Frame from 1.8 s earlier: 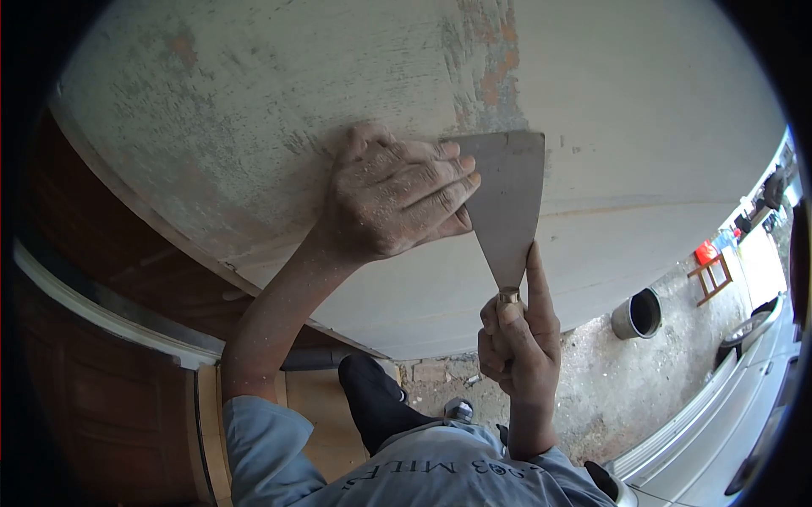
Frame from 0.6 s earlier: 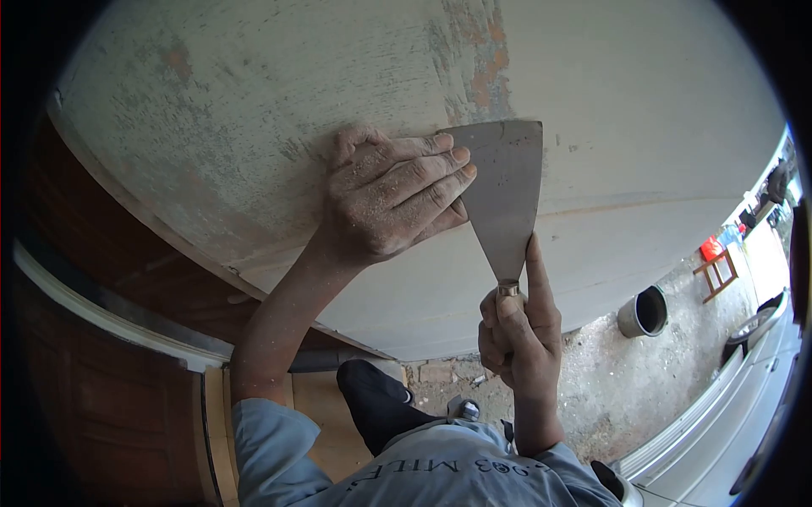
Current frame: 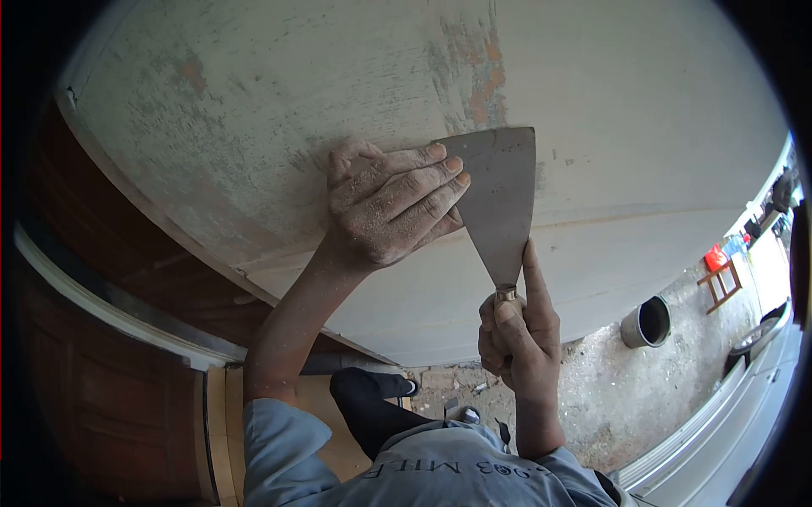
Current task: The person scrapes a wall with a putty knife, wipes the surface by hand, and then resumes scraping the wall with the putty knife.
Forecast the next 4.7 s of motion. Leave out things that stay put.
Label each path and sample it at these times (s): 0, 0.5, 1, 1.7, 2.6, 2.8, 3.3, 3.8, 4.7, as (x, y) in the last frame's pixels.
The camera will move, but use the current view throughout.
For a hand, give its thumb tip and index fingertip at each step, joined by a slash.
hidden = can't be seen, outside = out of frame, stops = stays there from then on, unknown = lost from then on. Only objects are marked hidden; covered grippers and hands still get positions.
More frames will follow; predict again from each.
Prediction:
metal putty knife with wooden handle: (499, 224) (496, 221) (491, 230) (486, 241) (489, 246) (488, 246) (485, 240) (496, 225) (502, 239)
left hand: (462, 214)/(463, 193) (458, 208)/(456, 188) (453, 215)/(453, 194) (453, 220)/(452, 205) (451, 224)/(453, 209) (453, 221)/(454, 209) (453, 221)/(453, 211) (457, 207)/(463, 192) (468, 215)/(468, 205)
right hand: (504, 305)/(522, 246) (500, 302)/(520, 246) (496, 306)/(513, 251) (487, 315)/(505, 259) (485, 318)/(508, 265) (483, 317)/(505, 264) (481, 317)/(501, 264) (494, 309)/(513, 256) (503, 316)/(519, 265)

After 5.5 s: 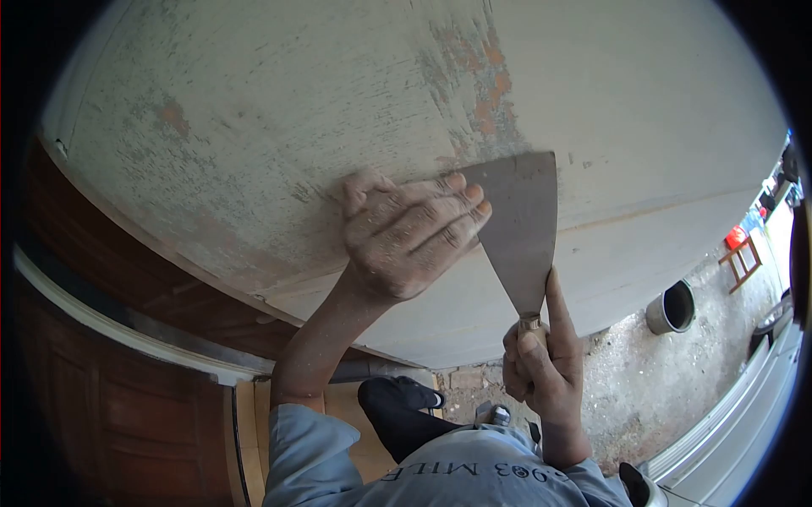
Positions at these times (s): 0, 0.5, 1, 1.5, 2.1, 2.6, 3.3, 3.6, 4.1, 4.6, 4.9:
metal putty knife with wooden handle: (521, 248) (523, 245) (518, 235) (514, 239) (512, 256) (508, 244) (502, 262) (506, 263) (503, 253) (508, 232) (510, 235)
left hand: (473, 225)/(480, 212) (479, 216)/(481, 213) (468, 211)/(475, 206) (472, 215)/(475, 212) (469, 220)/(472, 217) (468, 218)/(467, 219) (452, 222)/(465, 223) (454, 219)/(466, 221) (463, 221)/(465, 221) (454, 201)/(470, 202) (446, 202)/(468, 197)
right hand: (525, 329)/(541, 271) (526, 327)/(544, 267) (522, 329)/(541, 265) (517, 330)/(536, 269) (510, 338)/(532, 277) (508, 332)/(528, 273) (500, 337)/(524, 276) (501, 339)/(527, 278) (499, 333)/(525, 274) (509, 328)/(531, 264) (512, 331)/(539, 266)

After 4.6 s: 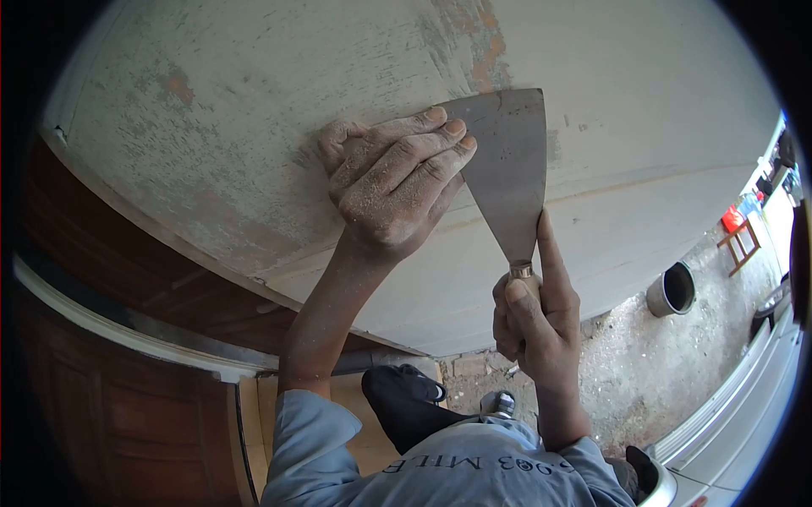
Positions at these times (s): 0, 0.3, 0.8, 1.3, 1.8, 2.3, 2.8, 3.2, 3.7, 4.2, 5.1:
metal putty knife with wooden handle: (510, 193) (512, 195) (515, 196) (520, 208) (525, 208) (533, 210) (524, 214) (511, 191) (516, 197) (514, 192) (522, 203)
left hand: (454, 163)/(471, 162) (447, 166)/(469, 157) (460, 181)/(471, 157) (459, 178)/(477, 157) (462, 179)/(485, 162) (471, 181)/(487, 165) (468, 186)/(479, 170) (451, 171)/(471, 154) (455, 170)/(470, 152) (453, 169)/(472, 151) (453, 170)/(478, 157)
right hand: (516, 289)/(533, 228) (520, 292)/(542, 229) (523, 290)/(540, 228) (527, 298)/(547, 233) (531, 300)/(550, 237) (535, 296)/(553, 237) (528, 293)/(544, 238) (520, 287)/(540, 226) (523, 287)/(545, 225) (524, 287)/(539, 226) (529, 293)/(543, 232)

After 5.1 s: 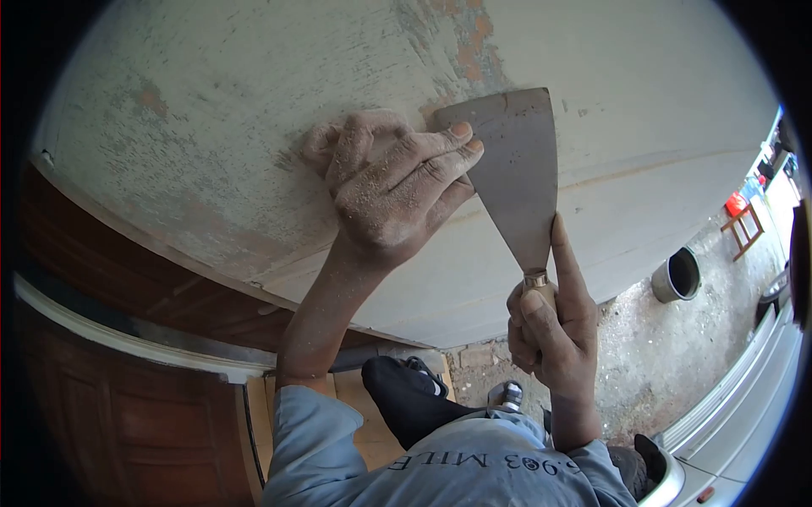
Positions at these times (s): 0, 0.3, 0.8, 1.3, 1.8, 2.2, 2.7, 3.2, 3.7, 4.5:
metal putty knife with wooden handle: (520, 195) (516, 185) (517, 187) (516, 185) (518, 178) (524, 194) (527, 190) (528, 187) (528, 191) (523, 197)
left hand: (444, 162)/(470, 148) (441, 158)/(467, 143) (460, 158)/(467, 144) (463, 157)/(469, 143) (444, 149)/(468, 136) (451, 156)/(470, 143) (446, 154)/(475, 139) (444, 152)/(471, 141) (444, 159)/(473, 145) (465, 167)/(466, 156)

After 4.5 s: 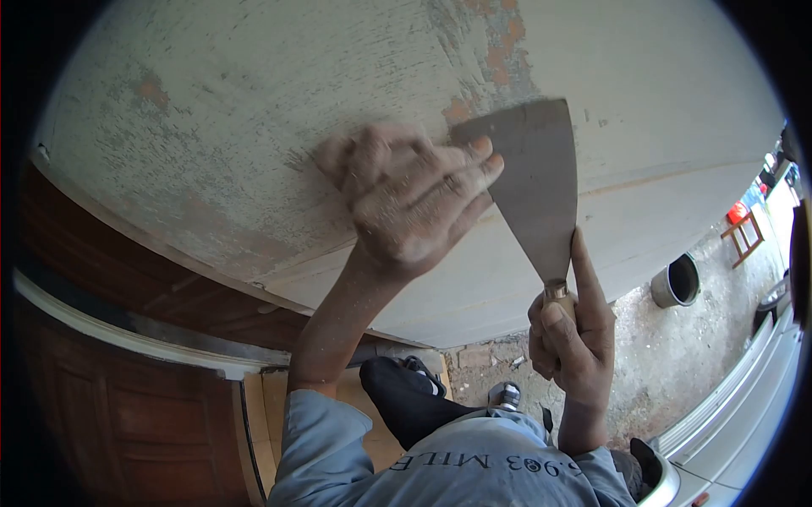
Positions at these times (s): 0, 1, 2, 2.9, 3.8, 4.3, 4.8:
metal putty knife with wooden handle: (539, 207) (526, 190) (633, 256) (532, 330) (516, 268) (503, 250) (510, 247)
left hand: (482, 173)/(485, 163) (449, 158)/(477, 151) (505, 179)/(491, 89) (423, 395)/(417, 397) (449, 280)/(450, 259) (478, 253)/(475, 226) (486, 254)/(480, 227)
right hand: (545, 301)/(561, 234) (535, 298)/(554, 231) (618, 311)/(638, 264) (511, 370)/(539, 332) (515, 336)/(507, 301) (510, 320)/(518, 261) (520, 311)/(525, 261)

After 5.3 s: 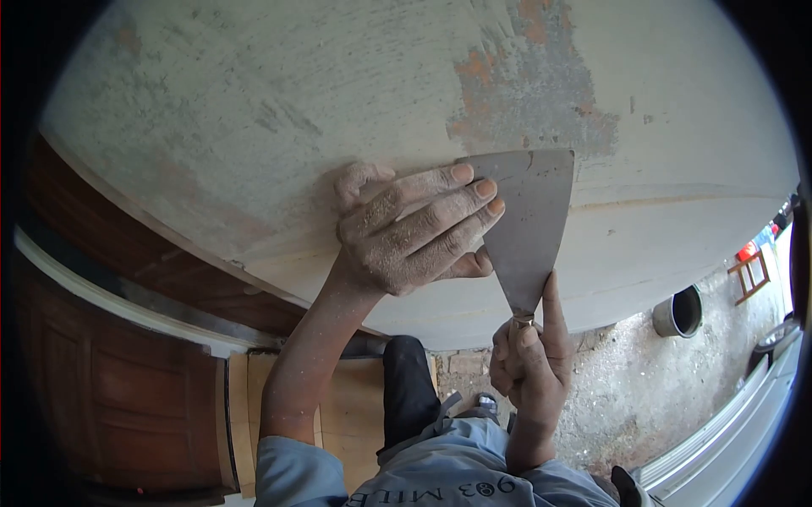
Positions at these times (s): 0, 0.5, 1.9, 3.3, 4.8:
metal putty knife with wooden handle: (521, 252) (529, 258) (531, 258) (530, 253) (525, 269)
left hand: (501, 256)/(492, 216) (507, 273)/(502, 235) (512, 275)/(499, 226) (501, 251)/(504, 227) (500, 259)/(502, 240)
right hand: (524, 327)/(539, 271) (528, 333)/(544, 279) (525, 334)/(547, 277) (529, 334)/(548, 272) (521, 345)/(542, 290)

